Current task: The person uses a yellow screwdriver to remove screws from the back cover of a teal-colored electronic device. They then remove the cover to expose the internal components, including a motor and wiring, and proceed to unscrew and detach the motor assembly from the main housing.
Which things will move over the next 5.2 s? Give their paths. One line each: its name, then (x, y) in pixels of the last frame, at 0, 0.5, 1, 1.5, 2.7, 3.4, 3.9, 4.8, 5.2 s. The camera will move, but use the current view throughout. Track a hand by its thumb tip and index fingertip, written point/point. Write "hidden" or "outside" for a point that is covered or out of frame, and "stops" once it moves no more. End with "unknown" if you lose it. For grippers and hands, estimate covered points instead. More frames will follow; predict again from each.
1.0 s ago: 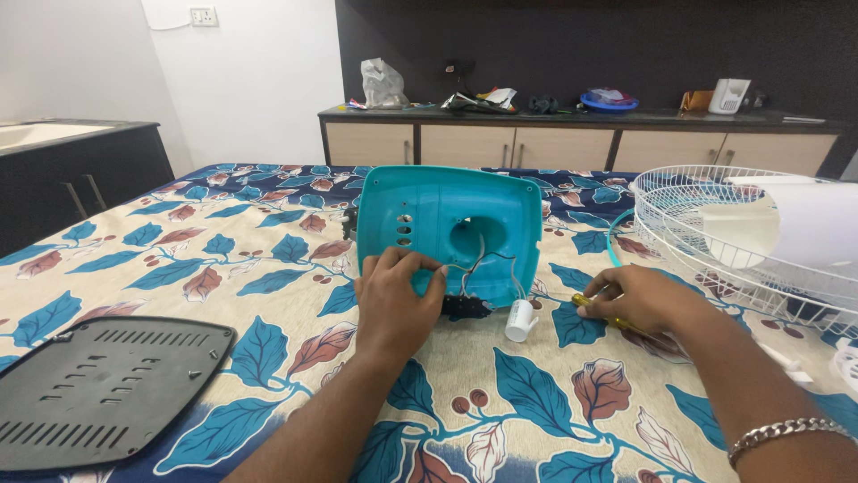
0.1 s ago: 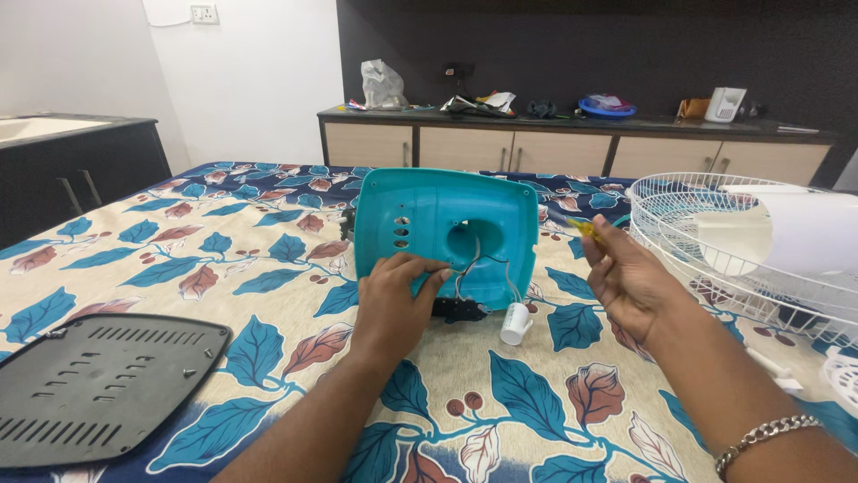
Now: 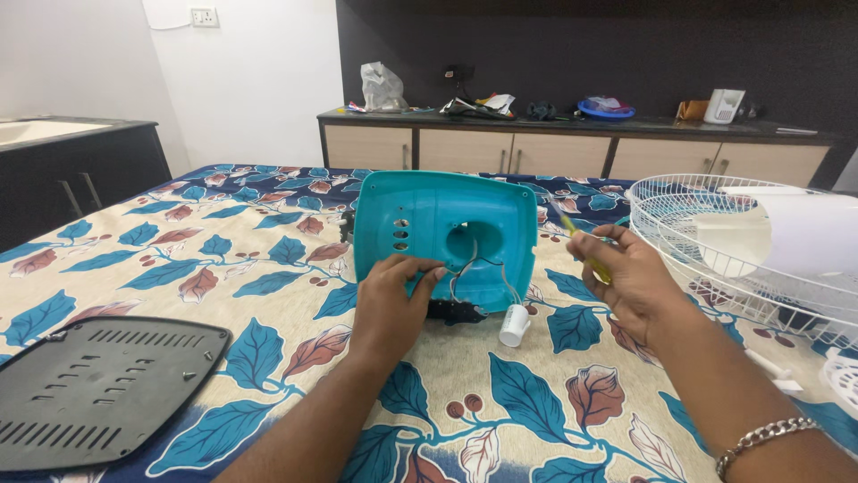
yellow screwdriver: (579, 239) (585, 302) (588, 309) stops
small blue-handled scissors: hidden hidden hidden hidden hidden (705, 348) (713, 348) (628, 239) (550, 263)
left hand: (442, 273)/(440, 268) (442, 265)/(440, 261) (456, 257)/(437, 233) (467, 270)/(453, 232) (466, 274)/(439, 249) (465, 274)/(447, 256) (465, 273)/(447, 258) (438, 256)/(420, 245) (459, 277)/(427, 248)
right hand: (581, 239)/(587, 243) (578, 305)/(595, 289) (727, 347)/(757, 349) (736, 354)/(748, 346) (735, 357)/(743, 345) (714, 347)/(707, 339) (692, 340)/(700, 340) (648, 222)/(626, 240) (557, 268)/(553, 268)

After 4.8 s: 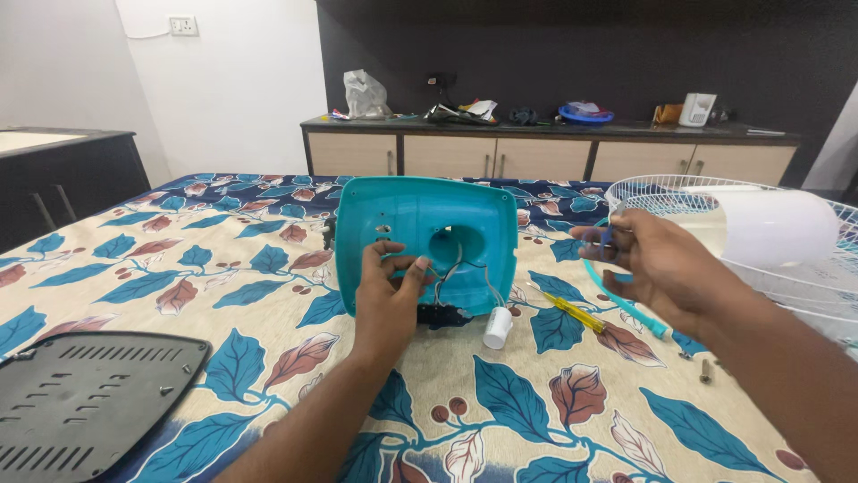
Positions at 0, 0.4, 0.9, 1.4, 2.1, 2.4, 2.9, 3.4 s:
small blue-handled scissors: (606, 239) (531, 264) (554, 356) (562, 345) (531, 187) (556, 175) (503, 238) (477, 264)
left hand: (421, 260)/(403, 249) (442, 280)/(410, 252) (434, 272)/(412, 252) (430, 268)/(410, 250) (447, 287)/(437, 265) (453, 292)/(455, 281) (447, 273)/(454, 275) (448, 268)/(444, 266)
right hand: (624, 221)/(604, 240) (538, 268)/(535, 268) (567, 371)/(564, 338) (574, 357)/(581, 348) (552, 198)/(545, 205) (554, 193)/(546, 194) (491, 244)/(484, 260) (470, 297)/(505, 287)

